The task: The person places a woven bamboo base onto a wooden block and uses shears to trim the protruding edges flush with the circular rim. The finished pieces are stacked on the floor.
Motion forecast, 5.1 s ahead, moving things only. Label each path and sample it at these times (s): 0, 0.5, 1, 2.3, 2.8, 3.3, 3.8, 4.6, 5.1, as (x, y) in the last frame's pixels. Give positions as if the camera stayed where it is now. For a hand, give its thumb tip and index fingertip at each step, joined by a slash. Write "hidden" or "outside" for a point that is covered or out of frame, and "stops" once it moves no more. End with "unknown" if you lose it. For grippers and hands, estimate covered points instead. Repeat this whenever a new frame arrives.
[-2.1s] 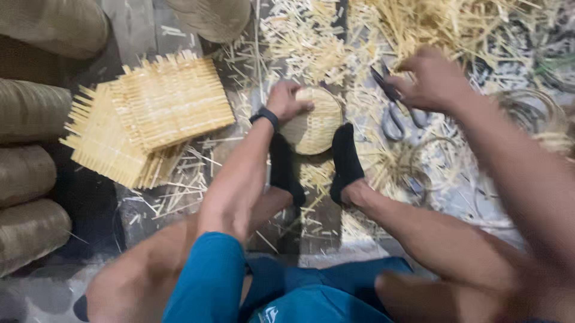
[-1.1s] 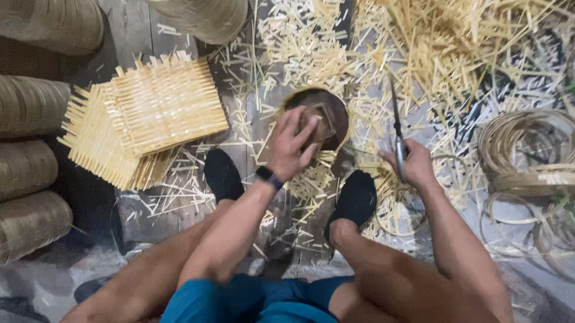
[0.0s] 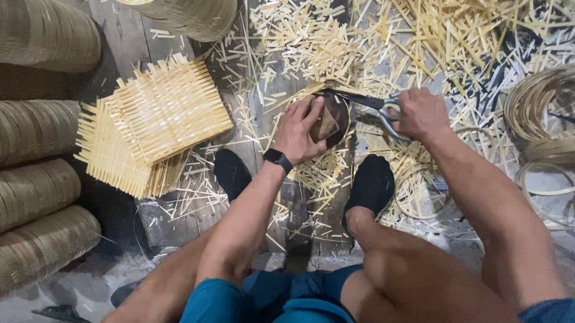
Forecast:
large metal shears: (376, 106) (365, 101) (363, 104) (368, 109) (367, 112) (368, 117) (370, 112) (371, 109) (378, 111)
left hand: (322, 144)/(321, 99) (334, 137)/(302, 104) (322, 146)/(318, 100) (335, 135)/(290, 105) (327, 141)/(300, 96) (332, 143)/(308, 96) (328, 147)/(309, 95) (328, 141)/(316, 99) (326, 144)/(321, 98)
right hand: (383, 117)/(402, 106) (378, 114)/(398, 100) (384, 110)/(397, 99) (378, 125)/(401, 108) (376, 123)/(398, 114) (375, 130)/(395, 119) (384, 120)/(401, 114) (387, 118)/(405, 113) (393, 120)/(405, 116)

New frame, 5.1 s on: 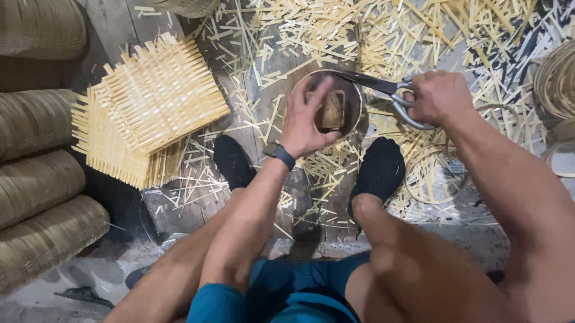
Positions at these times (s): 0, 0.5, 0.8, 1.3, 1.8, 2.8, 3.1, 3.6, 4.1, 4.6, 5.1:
large metal shears: (391, 89) (432, 60) (437, 76) stops
round woven bamboo tray: (327, 105) (332, 105) (344, 105) (340, 110) (343, 100) (331, 105) (307, 107) (314, 67) outside outside hidden
round wooden mold with block handle: (330, 107) (331, 109) (341, 110) (340, 112) (343, 98) (347, 119) (417, 84) (417, 92) (415, 95) (414, 90) (322, 113)
left hand: (332, 129)/(325, 79) (322, 74)/(320, 72) (341, 70)/(339, 66) (309, 112)/(305, 114) (318, 124)/(323, 131) (316, 99)/(318, 106) (276, 86)/(276, 91) (311, 111)/(319, 94) outside (200, 7)/outside (270, 109)/(266, 89)
right hand: (407, 98)/(422, 93) (415, 84)/(438, 71) (371, 91)/(373, 96) (372, 115)/(373, 118) (373, 121)/(372, 123) (357, 125)/(362, 109) (409, 100)/(437, 74) (396, 98)/(425, 73) (397, 99)/(426, 78) (404, 89)/(423, 75) (354, 109)/(353, 109)

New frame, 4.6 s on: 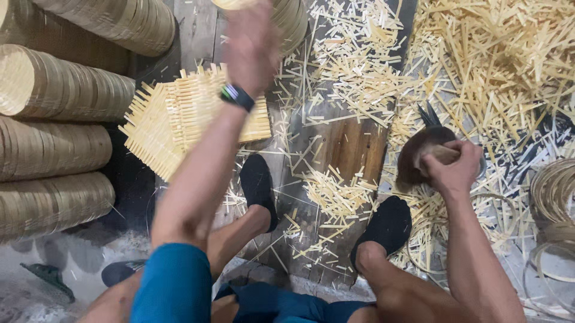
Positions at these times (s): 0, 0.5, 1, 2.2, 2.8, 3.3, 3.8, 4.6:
round wooden mold with block handle: (429, 158) (344, 156) (345, 155) hidden hidden hidden hidden hidden
square woven bamboo mat: (211, 106) (211, 106) (216, 102) (341, 147) stops
thin bamboo rim ring: hidden hidden hidden hidden (492, 228) (427, 278) (365, 143) (340, 150)
left hand: (281, 45)/(276, 18) (301, 140)/(303, 122) (230, 123)/(232, 122) (308, 149)/(294, 138) (301, 139)/(288, 122) (443, 131)/(438, 170) (318, 110)/(339, 129) (305, 105)/(304, 123)
right hand: (424, 155)/(441, 148) (377, 160)/(375, 160) (397, 176)/(392, 178) (367, 161)/(378, 154) (502, 245)/(511, 253) (430, 192)/(439, 188) (388, 125)/(394, 120) (389, 128)/(383, 142)

